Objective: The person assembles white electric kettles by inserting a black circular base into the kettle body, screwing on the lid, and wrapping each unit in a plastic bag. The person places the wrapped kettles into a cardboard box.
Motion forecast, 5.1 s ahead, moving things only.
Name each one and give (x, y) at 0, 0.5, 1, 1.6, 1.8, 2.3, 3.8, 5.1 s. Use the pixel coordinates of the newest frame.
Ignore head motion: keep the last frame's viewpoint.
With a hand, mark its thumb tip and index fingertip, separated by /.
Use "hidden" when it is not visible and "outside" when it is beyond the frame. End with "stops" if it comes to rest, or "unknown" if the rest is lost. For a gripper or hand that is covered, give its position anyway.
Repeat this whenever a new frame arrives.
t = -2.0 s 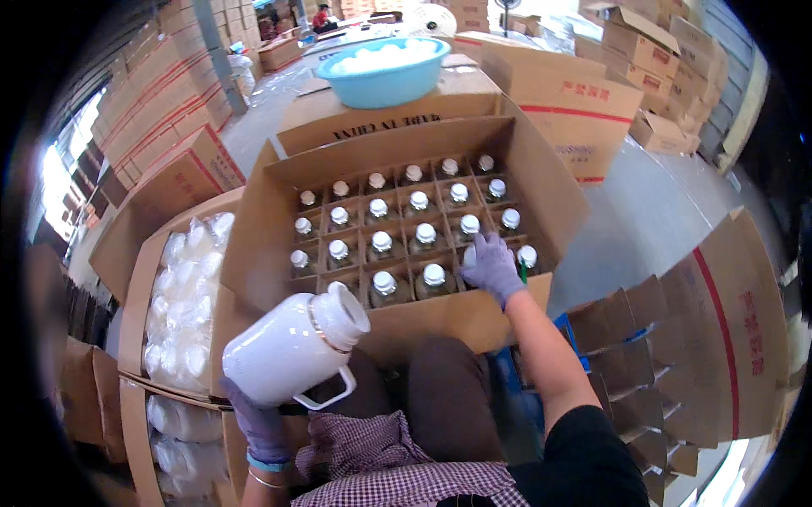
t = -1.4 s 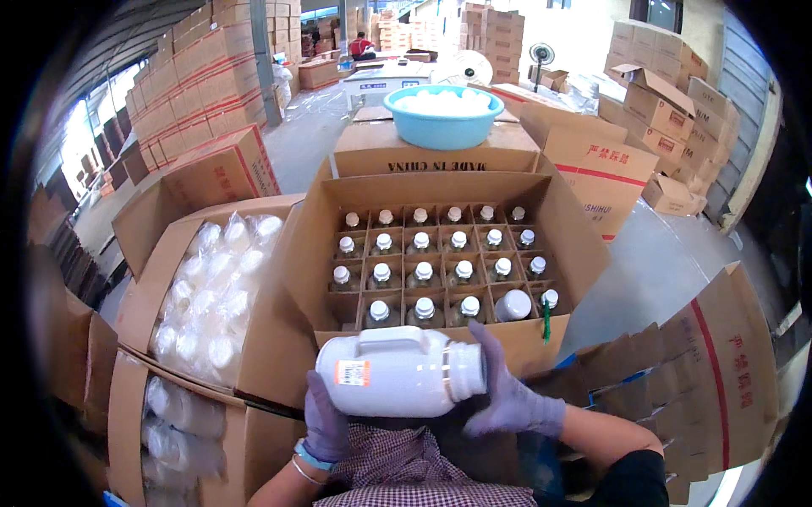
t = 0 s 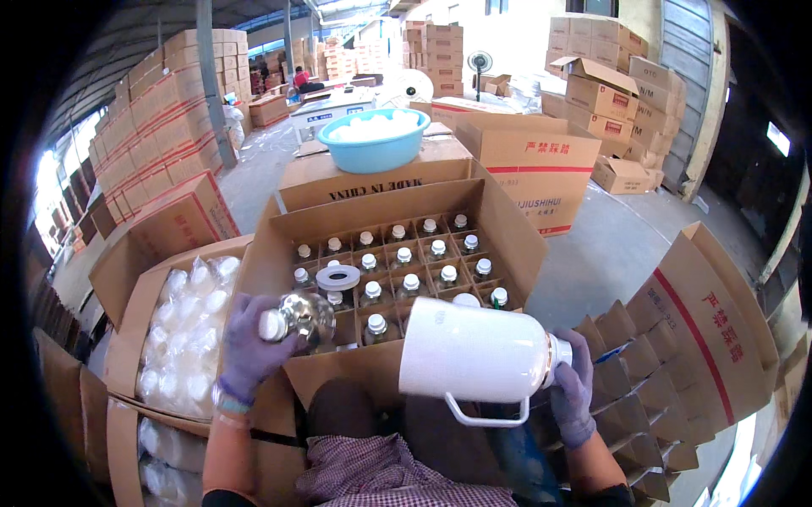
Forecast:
lavender-white kettle body: (480, 356) (378, 451) (355, 407) (313, 444) (315, 462) (305, 464) (313, 382) (378, 436)
lavender-white kettle lid: (466, 302) (466, 302) (466, 302) (466, 302) (466, 302) (466, 302) (398, 397) (390, 470)
lavender-white round base with black center: (337, 276) (337, 276) (337, 276) (337, 276) (337, 276) (337, 276) (337, 276) (341, 341)
silver glass liner with white stopper: (299, 322) (329, 491) (342, 471) (362, 438) (351, 454) (351, 460) hidden hidden
left hand: (293, 337)/(278, 307) (323, 497)/(301, 436) (336, 436)/(318, 401) (320, 438)/(321, 407) (327, 445)/(328, 413) (303, 443)/(303, 414) (267, 414)/(259, 398) (354, 392)/(341, 355)
right hand: (558, 371)/(553, 333) (425, 403)/(413, 379) (430, 386)/(423, 352) (338, 481)/(349, 395) (338, 499)/(328, 420) outside/(321, 437) (379, 426)/(398, 370) (332, 354)/(332, 327)

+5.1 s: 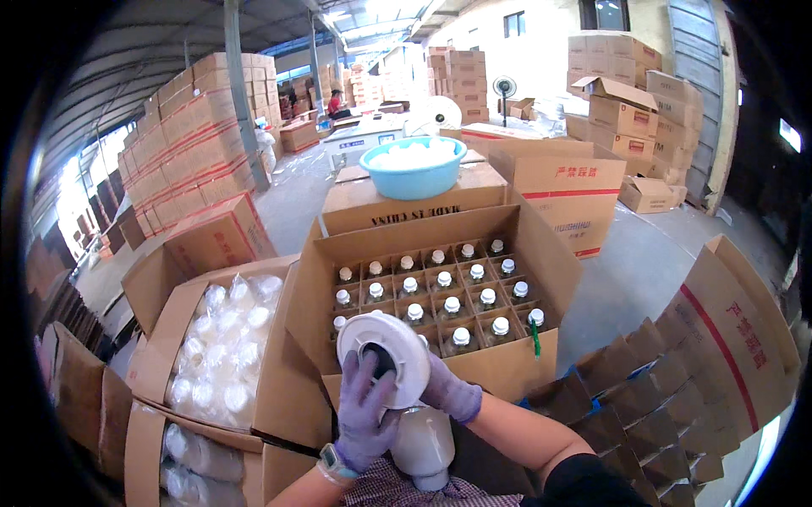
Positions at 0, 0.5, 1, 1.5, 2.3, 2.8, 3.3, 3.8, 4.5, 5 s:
lavender-white kettle body: (422, 444) (422, 444) (422, 444) (414, 432) (422, 440) (422, 466) (439, 470) (425, 450) (440, 482) (444, 502)
lavender-white kettle lid: (431, 480) (431, 480) (431, 480) (428, 479) hidden hidden (427, 503) (424, 497) hidden hidden
lavender-white round base with black center: (383, 360) (369, 391) (387, 365) (405, 383) (397, 392) (397, 421) (435, 428) (429, 404) (438, 470) (448, 501)
green-handled pronged tool: (535, 340) (535, 340) (535, 340) (535, 340) (535, 340) (535, 340) (535, 340) (526, 380) (498, 465) (489, 468)
left hand: (398, 407)/(388, 371) (378, 407)/(368, 361) (412, 397)/(388, 367) (390, 401)/(397, 386) (428, 432)/(423, 397) (392, 390)/(380, 375) (417, 479)/(407, 442) (401, 462)/(399, 435) (413, 458)/(431, 441) (405, 484)/(436, 459)
right hand: (377, 371)/(377, 346) (389, 380)/(385, 349) (393, 363)/(390, 342) (431, 386)/(416, 374) (417, 384)/(405, 400) (431, 455)/(404, 436) (407, 449)/(391, 408) (485, 328)/(497, 327) (488, 461)/(482, 454) outside

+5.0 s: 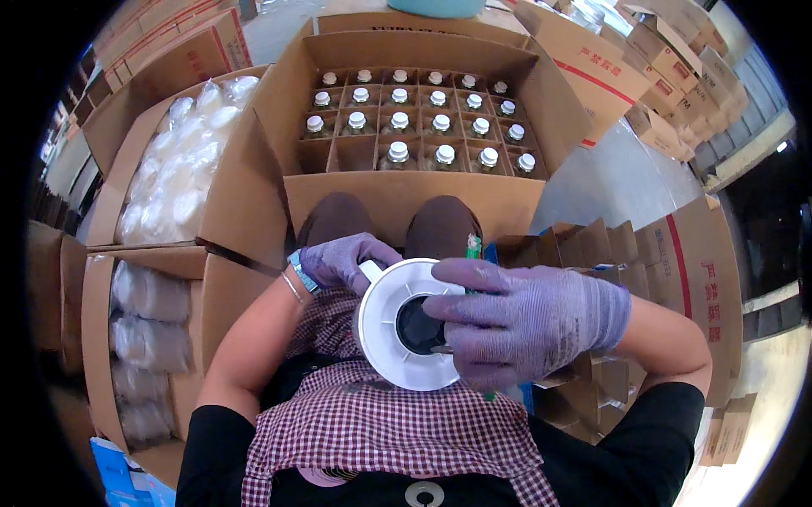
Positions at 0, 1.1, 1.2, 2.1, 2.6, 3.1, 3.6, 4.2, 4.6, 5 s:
lavender-white kettle body: (406, 332) (411, 299) (418, 293) (388, 244) stops
lavender-white round base with black center: (422, 324) (443, 269) (450, 259) hidden hidden hidden hidden hidden hidden hidden
green-handled pronged tool: (475, 292) (443, 255) (448, 229) (523, 176) stops
clear plastic bag: hidden hidden hidden (154, 224) (175, 233) (290, 58) (353, 68) (397, 117) (375, 118) (364, 163)
left hand: (368, 298)/(405, 276) (381, 312)/(390, 260) (388, 327)/(388, 263) (197, 220)/(173, 227) (193, 218)/(180, 222) outside (385, 93)/(377, 75) (346, 118)/(345, 122) (364, 138)/(368, 115) (326, 192)/(323, 186)
right hand: (479, 355)/(477, 352) (464, 265)/(460, 249) (462, 253)/(464, 238) (528, 176)/(540, 165) (535, 163)/(542, 148) (301, 228)/(330, 113) (379, 110)/(392, 98) (421, 119)/(424, 125) (439, 114)/(424, 113) (418, 197)/(417, 199)

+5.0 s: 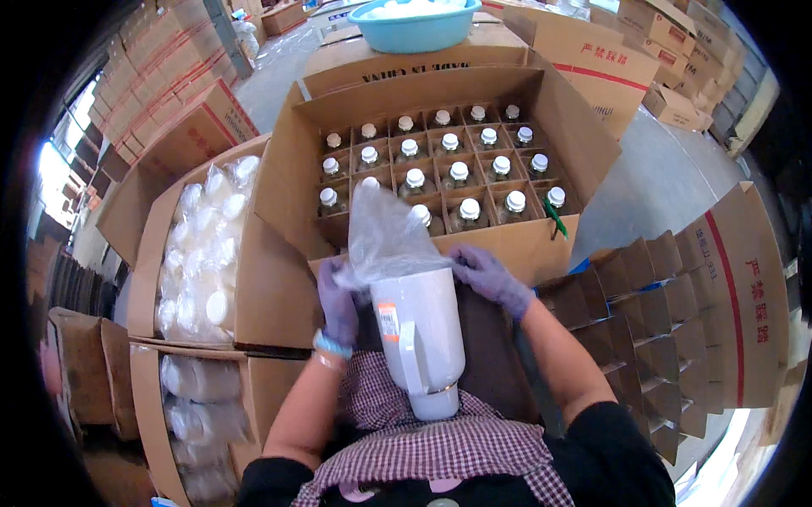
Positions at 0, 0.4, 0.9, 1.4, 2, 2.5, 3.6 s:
lavender-white kettle body: (420, 332) (429, 333) (575, 293) (710, 399) (706, 333) hidden hidden
lavender-white kettle lid: (434, 404) (444, 398) (580, 355) (692, 454) (718, 343) hidden hidden
clear plastic bag: (384, 241) (421, 316) (568, 279) (711, 394) (706, 328) hidden hidden
left hand: (352, 278)/(348, 271) (434, 389)/(409, 374) (548, 373)/(536, 368) (413, 285)/(415, 278) (376, 270)/(374, 260) (188, 313)/(184, 308) (235, 299)/(210, 273)
right hand: (448, 269)/(447, 268) (465, 411)/(461, 379) (544, 368)/(608, 341) (699, 448)/(712, 446) (706, 339)/(723, 342) (681, 312)/(687, 308) (349, 340)/(325, 309)

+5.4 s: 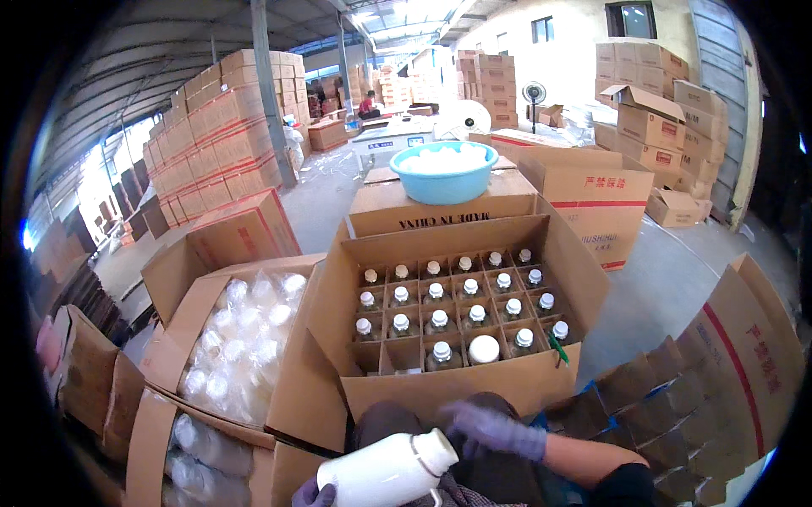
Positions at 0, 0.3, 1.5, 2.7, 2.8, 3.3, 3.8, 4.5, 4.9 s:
cream-white kettle body: (383, 473) (424, 447) (557, 378) (442, 461) (449, 454) (422, 464) (400, 462) (340, 399) (356, 402)
cream-white round base with black center: hidden (359, 440) (431, 307) stops
silver glass liner with white stopper: (441, 355) (441, 355) (448, 353) (386, 496) (390, 482) (484, 446) (450, 443) (381, 370) (384, 381)
left hand: (345, 503)/(330, 479) (369, 477)/(359, 447) (455, 347)/(440, 324) outside/(401, 483) (408, 485)/(395, 452) (467, 486)/(461, 417) (379, 466)/(381, 419) (300, 431)/(303, 411) (315, 429)/(318, 410)
right hand: (450, 422)/(444, 416) (487, 430)/(471, 434) (587, 415)/(607, 393) (483, 417)/(475, 412) (497, 414)/(490, 406) (449, 479)/(466, 399) (433, 488)/(435, 421) (484, 341)/(491, 320) (475, 346)/(489, 323)

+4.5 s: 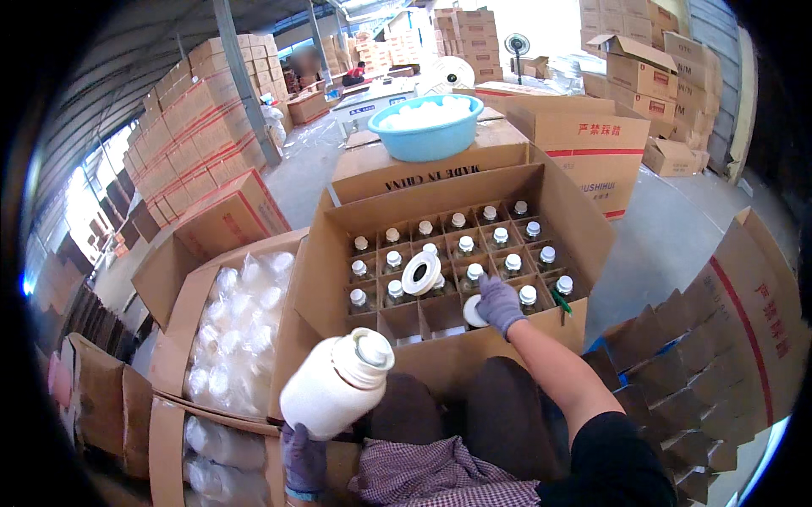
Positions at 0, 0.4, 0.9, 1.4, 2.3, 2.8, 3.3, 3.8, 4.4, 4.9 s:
cream-white kettle body: (334, 385) (350, 386) (367, 401) (395, 416) (437, 416) (437, 416) (437, 416) (437, 416) (435, 427) (436, 425)
cream-white kettle lid: (476, 311) (476, 304) (451, 392) (435, 458) hidden hidden (447, 467) (447, 467) hidden hidden
cream-white round base with black center: (421, 273) (421, 273) (421, 273) (421, 273) (383, 323) (408, 326) (389, 332) (414, 348) (427, 386) (431, 376)
silver glass liner with white stopper: (372, 349) (374, 361) (378, 381) (384, 407) (429, 386) hidden hidden hidden hidden hidden
left hand: (297, 426)/(299, 402) (311, 421)/(314, 400) (324, 425)/(321, 399) (382, 445)/(368, 430) (349, 327)/(379, 313) (412, 362)/(393, 320) (412, 374)/(375, 318) (409, 379)/(404, 349) (404, 400)/(421, 390) (409, 387)/(419, 374)
right hand: (477, 305)/(482, 281) (469, 311)/(481, 284) (466, 421)/(449, 374) (481, 384)/(475, 373) (399, 302)/(403, 257) (397, 355)/(383, 314) (394, 343)/(389, 292) (448, 315)/(441, 298) (443, 387)/(429, 384) (456, 375)/(435, 372)

